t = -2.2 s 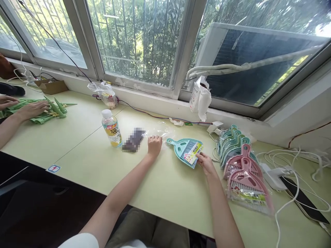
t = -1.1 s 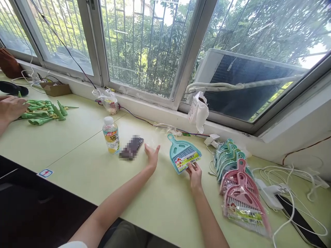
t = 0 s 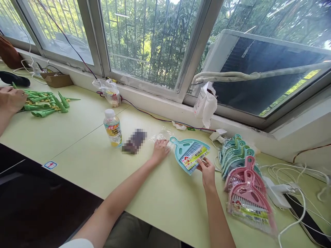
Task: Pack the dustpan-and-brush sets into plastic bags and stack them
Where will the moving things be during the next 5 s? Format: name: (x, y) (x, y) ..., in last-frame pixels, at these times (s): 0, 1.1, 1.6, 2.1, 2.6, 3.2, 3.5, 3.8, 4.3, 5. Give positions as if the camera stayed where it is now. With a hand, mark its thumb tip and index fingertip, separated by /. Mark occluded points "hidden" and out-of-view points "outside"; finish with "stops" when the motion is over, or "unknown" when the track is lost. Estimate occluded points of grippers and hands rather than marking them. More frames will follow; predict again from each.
teal dustpan: (190, 154) (189, 153) (191, 149) (188, 149) (188, 149) (190, 150) (188, 150) (191, 150) (195, 150) (188, 154)
small teal brush: (189, 152) (188, 150) (190, 146) (187, 147) (187, 147) (189, 148) (187, 148) (190, 148) (194, 147) (187, 152)
clear plastic bag: (161, 137) (169, 131) (171, 131) (169, 132) (177, 136) (182, 140) (180, 143) (184, 145) (187, 145) (183, 146)
left hand: (168, 148)/(170, 140) (165, 147)/(173, 140) (170, 143)/(153, 133) (170, 142)/(169, 135) (179, 151)/(177, 143) (185, 159)/(181, 149) (186, 162)/(182, 149) (186, 162)/(182, 149) (187, 159)/(191, 160) (176, 146)/(179, 145)

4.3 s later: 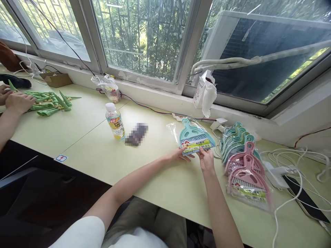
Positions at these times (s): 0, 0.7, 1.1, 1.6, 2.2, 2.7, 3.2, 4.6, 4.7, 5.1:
teal dustpan: (195, 138) (188, 142) (188, 139) (191, 138) (187, 138) (179, 145) (177, 147) (180, 148) (180, 147) (184, 144)
small teal brush: (194, 136) (187, 140) (187, 137) (190, 135) (186, 136) (177, 142) (176, 143) (177, 144) (178, 144) (183, 142)
colorful paper label: (197, 145) (191, 148) (190, 146) (194, 146) (193, 146) (188, 147) (187, 147) (188, 144) (189, 143) (190, 146)
clear plastic bag: (187, 134) (183, 135) (182, 135) (187, 135) (183, 135) (175, 141) (173, 143) (175, 144) (175, 144) (181, 142)
left hand: (187, 146)/(192, 148) (176, 135)/(179, 135) (182, 141)/(182, 139) (187, 149)/(184, 145) (182, 149)/(191, 144) (179, 149)/(185, 144) (179, 149)/(185, 143) (184, 152)/(188, 147) (184, 152)/(189, 147) (187, 156)/(193, 151)
right hand: (199, 146)/(201, 142) (195, 148)/(195, 145) (194, 147)/(196, 143) (196, 147)/(198, 143) (192, 148)/(193, 144) (185, 149)/(186, 146) (185, 150)/(185, 147) (187, 149)/(187, 147) (188, 148)/(188, 147) (191, 148)/(192, 147)

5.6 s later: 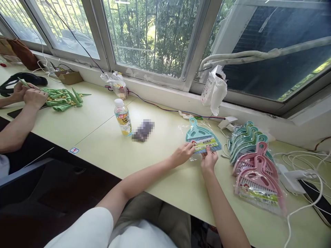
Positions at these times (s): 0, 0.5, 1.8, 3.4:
teal dustpan: (202, 138) (200, 138) (189, 137) (217, 128)
small teal brush: (201, 136) (199, 136) (189, 135) (217, 127)
colorful paper label: (204, 145) (202, 144) (190, 141) (217, 134)
clear plastic bag: (199, 138) (198, 138) (188, 136) (217, 128)
left hand: (192, 151)/(193, 151) (193, 141)/(192, 139) (184, 145)/(186, 144) (206, 131)/(200, 130)
right hand: (208, 145)/(208, 144) (207, 145)/(208, 143) (204, 146)/(204, 147) (210, 145)/(213, 137)

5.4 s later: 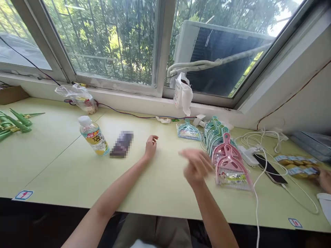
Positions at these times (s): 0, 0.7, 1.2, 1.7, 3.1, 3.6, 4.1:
teal dustpan: (188, 131) (165, 141) (169, 143) (164, 135) (180, 138) (170, 142) (159, 137)
small teal brush: (188, 130) (165, 140) (168, 141) (163, 133) (179, 136) (169, 140) (159, 137)
colorful paper label: (188, 134) (167, 147) (170, 146) (166, 140) (183, 141) (172, 148) (186, 149)
clear plastic bag: (188, 131) (165, 141) (168, 143) (163, 137) (146, 127) stops
left hand: (154, 143)/(159, 138) (156, 141)/(154, 136) (160, 143)/(154, 138) (156, 137)/(156, 136) (148, 134)/(150, 137) (164, 142)/(163, 140) (150, 135)/(152, 134)
right hand: (179, 148)/(174, 140) (166, 152)/(160, 150) (171, 153)/(165, 151) (171, 149)/(169, 149) (185, 145)/(188, 140) (175, 147)/(177, 143) (194, 142)/(203, 135)

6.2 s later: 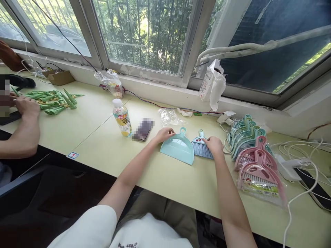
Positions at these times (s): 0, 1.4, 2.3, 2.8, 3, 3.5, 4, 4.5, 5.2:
teal dustpan: (178, 147) (179, 147) (192, 150) (190, 151) (189, 151) (188, 146) (183, 129) (185, 134) (189, 132)
small teal brush: hidden (201, 145) (192, 150) (190, 150) (189, 150) (186, 146) (183, 129) (185, 134) (188, 130)
colorful paper label: hidden hidden (214, 145) (214, 145) (214, 145) (214, 145) (213, 143) (211, 136) (192, 136)
left hand: (175, 134)/(175, 135) (173, 135)/(166, 137) (178, 135)/(179, 133) (180, 139)/(183, 141) (180, 138)/(182, 141) (177, 131)/(179, 126) (179, 131)/(179, 127) (183, 134)/(183, 129) (184, 139)/(182, 130)

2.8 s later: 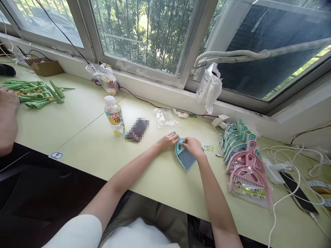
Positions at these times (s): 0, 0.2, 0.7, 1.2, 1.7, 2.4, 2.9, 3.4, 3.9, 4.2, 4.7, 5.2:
teal dustpan: (185, 154) (184, 153) (182, 149) (179, 131) (181, 137) (184, 134) (186, 136) (197, 136) (193, 139) (192, 139) (187, 136) (188, 135)
small teal brush: (184, 153) (183, 152) (181, 148) (179, 131) (181, 137) (183, 132) (185, 134) (196, 134) (192, 137) (191, 137) (186, 134) (187, 133)
colorful paper label: (208, 147) (208, 147) (208, 147) (207, 146) (206, 140) (187, 139) (191, 139) (201, 139) (197, 140) (197, 140) (192, 139) (193, 139)
clear plastic bag: (165, 118) (165, 118) (165, 118) (165, 118) (165, 118) (165, 118) (165, 118) (170, 122) (164, 125) (165, 122) (174, 116) (177, 116)
left hand: (175, 141)/(178, 143) (174, 140)/(176, 143) (173, 133)/(174, 127) (175, 133)/(175, 129) (178, 137)/(178, 131) (179, 142)/(178, 132) (180, 139)/(181, 134) (174, 133)/(175, 133) (168, 132)/(169, 131) (164, 129)/(167, 128) (174, 130)/(174, 126) (165, 123)/(152, 117)
right hand: (181, 144)/(183, 145) (181, 144)/(183, 146) (180, 140)/(182, 140) (196, 142)/(201, 139) (202, 140)/(203, 135) (188, 141)/(198, 134) (190, 142)/(193, 139) (201, 142)/(205, 139) (197, 142)/(200, 138) (197, 142)/(199, 139) (192, 141)/(194, 138) (193, 141)/(195, 138)

